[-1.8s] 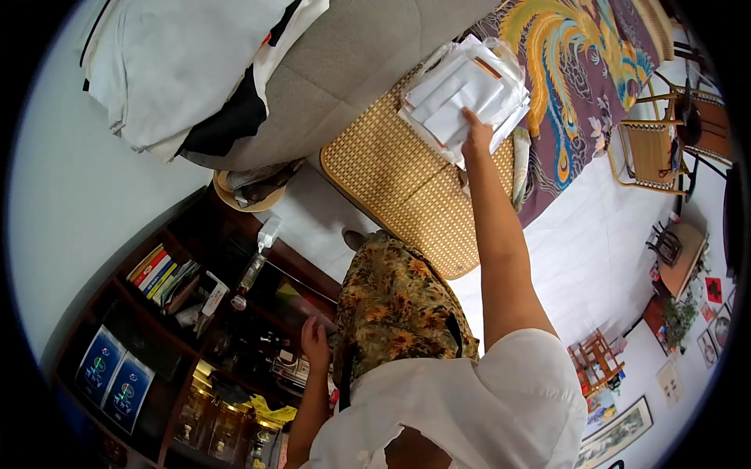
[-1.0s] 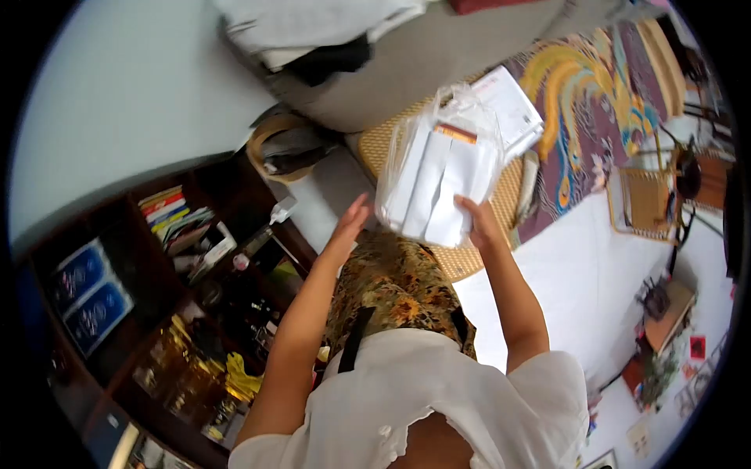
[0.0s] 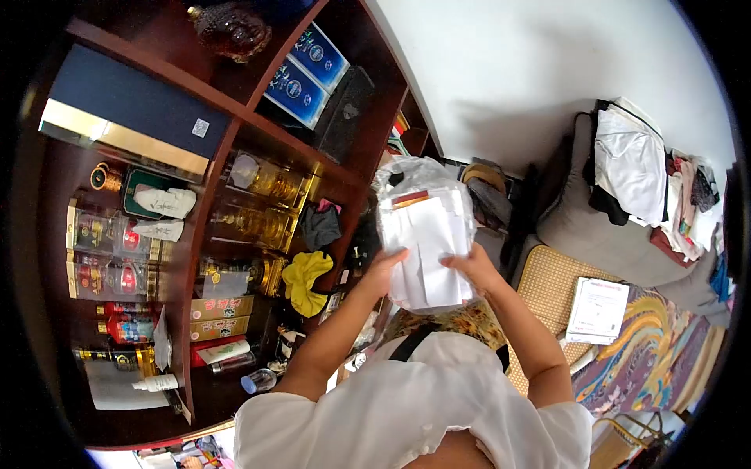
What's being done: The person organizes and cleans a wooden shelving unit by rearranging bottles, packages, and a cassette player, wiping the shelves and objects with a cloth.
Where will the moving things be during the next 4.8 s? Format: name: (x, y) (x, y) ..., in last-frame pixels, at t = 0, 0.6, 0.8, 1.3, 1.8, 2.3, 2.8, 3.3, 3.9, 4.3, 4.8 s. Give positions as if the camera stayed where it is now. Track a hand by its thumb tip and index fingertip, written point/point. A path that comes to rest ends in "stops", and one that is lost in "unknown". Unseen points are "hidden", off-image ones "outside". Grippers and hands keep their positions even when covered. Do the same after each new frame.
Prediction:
clear plastic bag of white papers: (425, 240) (379, 130) (340, 115) (302, 129) (295, 138) (320, 149) stops
left hand: (406, 252)/(413, 244) (385, 176)/(387, 170) (356, 154)/(365, 149) (340, 163)/(355, 154) (362, 212)/(373, 205) (377, 227)/(387, 224) (418, 249)/(425, 251) (478, 281)/(476, 282) (503, 303)/(498, 303) (515, 309)/(509, 309) (527, 316)/(522, 316)
right hand: (444, 262)/(445, 244) (402, 126)/(394, 118) (361, 111)/(355, 100) (300, 134)/(299, 131) (288, 147)/(288, 144) (335, 110)/(335, 114) (513, 278)/(512, 277) (563, 335)/(560, 335) (588, 326)/(586, 331) (597, 312)/(593, 313) (601, 311)/(595, 314)

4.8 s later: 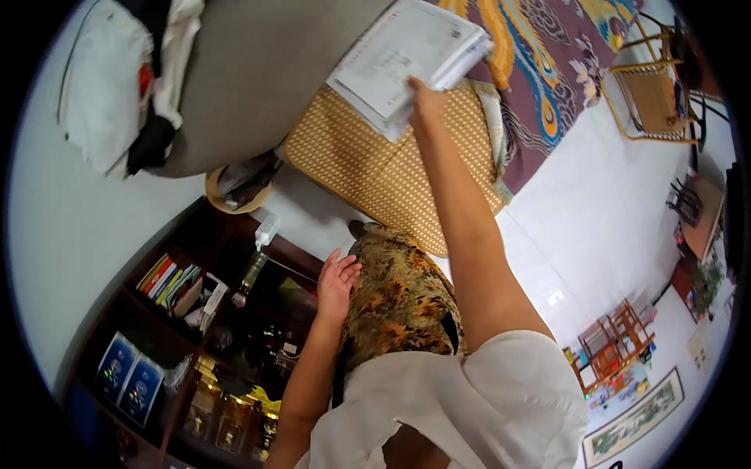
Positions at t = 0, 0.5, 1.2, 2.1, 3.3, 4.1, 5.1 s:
stack of white courier envelopes: (407, 64) (408, 214) (236, 378) (163, 366) (149, 342) (122, 397) (87, 378)
left hand: (332, 261)/(339, 250) (322, 281)/(323, 264) (255, 384)/(253, 357) (181, 386)/(183, 367) (178, 356)/(180, 348) (147, 438)/(143, 411) (111, 441)/(135, 462)
right hand: (409, 78)/(415, 85) (458, 232)/(456, 221) (258, 400)/(245, 370) (170, 360)/(170, 349) (136, 344)/(140, 331) (112, 386)/(113, 370) (86, 395)/(83, 373)

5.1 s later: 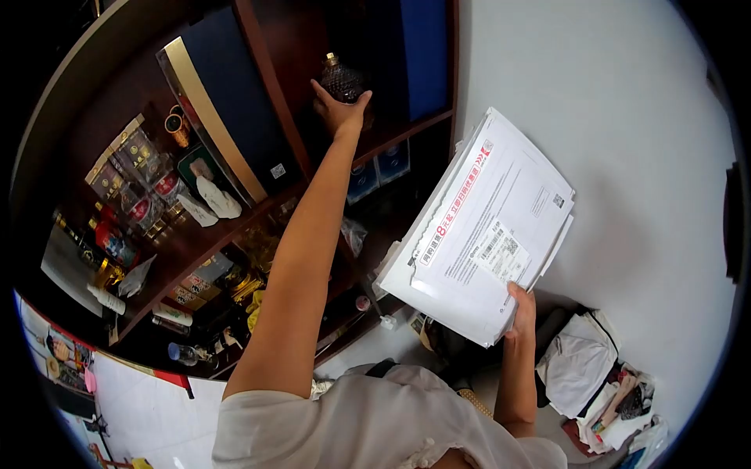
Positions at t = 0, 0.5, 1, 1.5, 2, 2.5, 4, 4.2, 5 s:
stack of white courier envelopes: (483, 229) (482, 237) (482, 244) (488, 247) (492, 250) (492, 251) (483, 254) (473, 242) (368, 104)
Buddha-head glass bottle: (343, 89) (342, 92) (342, 100) (327, 108) (332, 134) (366, 217) (370, 225) stops
left hand: (372, 94)/(311, 82) (363, 83)/(312, 79) (339, 59)/(326, 63) (307, 66)/(297, 69) (320, 82)/(325, 79) (362, 195)/(355, 197) (413, 238)/(439, 258) (392, 234)/(429, 251) (359, 178)/(360, 163)
right hand: (510, 286)/(505, 267) (509, 291)/(506, 272) (508, 296)/(507, 280) (511, 298)/(513, 284) (514, 303)/(514, 292) (520, 307)/(513, 316) (510, 307)/(509, 291) (505, 295)/(502, 279) (397, 85)/(399, 68)

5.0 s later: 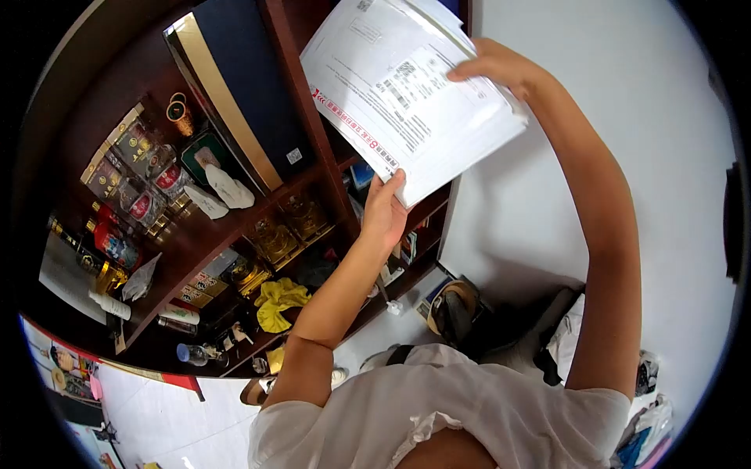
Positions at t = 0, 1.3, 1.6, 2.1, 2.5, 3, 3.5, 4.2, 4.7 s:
stack of white courier envelopes: (411, 94) (349, 80) (342, 95) (343, 95) (342, 92) (375, 113) stops
yellow cloth: (282, 304) (282, 304) (282, 304) (282, 304) (282, 304) (282, 304) (282, 304) (283, 300) (282, 331)
left hand: (400, 171)/(395, 154) (365, 170)/(389, 165) (380, 177)/(404, 173) (383, 210)/(403, 207) (402, 222)/(420, 220) (385, 251)/(399, 249) (315, 343)/(321, 339) (294, 305)/(288, 293) (280, 341)/(278, 331)
right hand: (452, 78)/(445, 60) (286, 49)/(295, 51) (287, 30)/(302, 53) (366, 137)/(384, 96) (379, 122)/(392, 109) (383, 136)/(402, 102) (396, 145)/(415, 114) (362, 312)/(358, 296) (301, 290)/(300, 276)

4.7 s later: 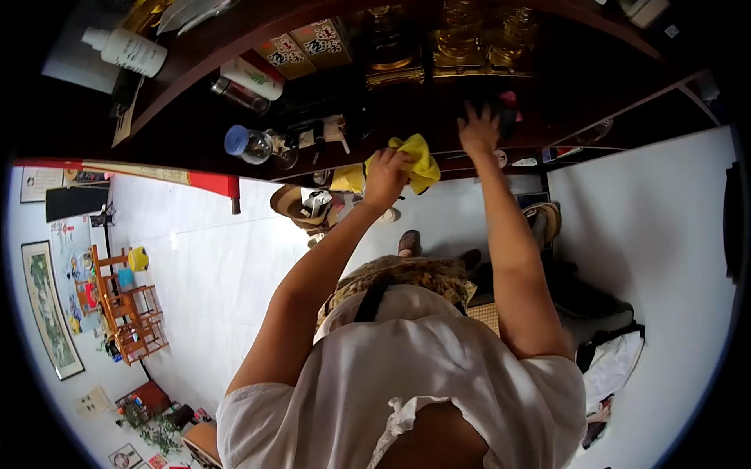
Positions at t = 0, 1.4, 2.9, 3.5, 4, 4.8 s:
yellow cloth: (414, 162) (423, 115) stops
dark gray cloth: (495, 114) (525, 127) stops
clear wine glass: (257, 145) (249, 154) (312, 182) hidden hidden hidden
round blue lid: (236, 141) (229, 145) (623, 221) (620, 242) (619, 245) (616, 234)
left hand: (403, 172)/(410, 159) (280, 148)/(270, 141) (381, 187)/(371, 180) unknown
right hand: (458, 119)/(465, 103) (346, 207)/(336, 179) (565, 94)/(516, 80) (604, 198)/(585, 189) (604, 206)/(586, 197) (600, 197)/(580, 185)

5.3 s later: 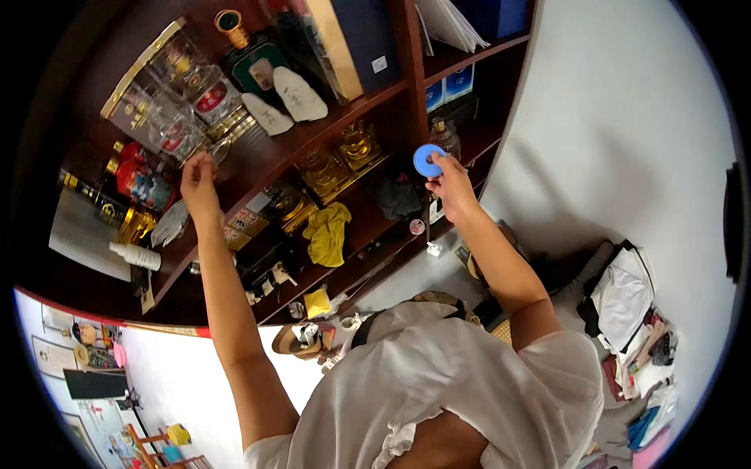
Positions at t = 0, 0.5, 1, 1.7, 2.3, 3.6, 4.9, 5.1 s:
yellow cloth: (327, 233) (327, 233) (327, 233) (327, 233) (327, 233) (337, 235) (370, 273) (378, 329)
dark gray cloth: (397, 197) (397, 197) (397, 197) (397, 197) (392, 192) (340, 247) (369, 276) (389, 315)
round blue lid: (429, 161) (457, 86) (423, 190) (472, 153) hidden hidden hidden hidden
left hand: (206, 157)/(207, 153) (213, 155)/(213, 155) (213, 157)/(210, 156) (217, 160)/(210, 163) (217, 151)/(214, 157) (271, 330)/(269, 326) (336, 321)/(336, 314) (329, 312)/(331, 300)
right hand: (436, 154)/(433, 160) (462, 84)/(463, 76) (428, 187)/(429, 184) (464, 161)/(467, 151) (381, 205)/(379, 188) (336, 263)/(334, 245) (374, 291)/(376, 277) (386, 324)/(388, 316)

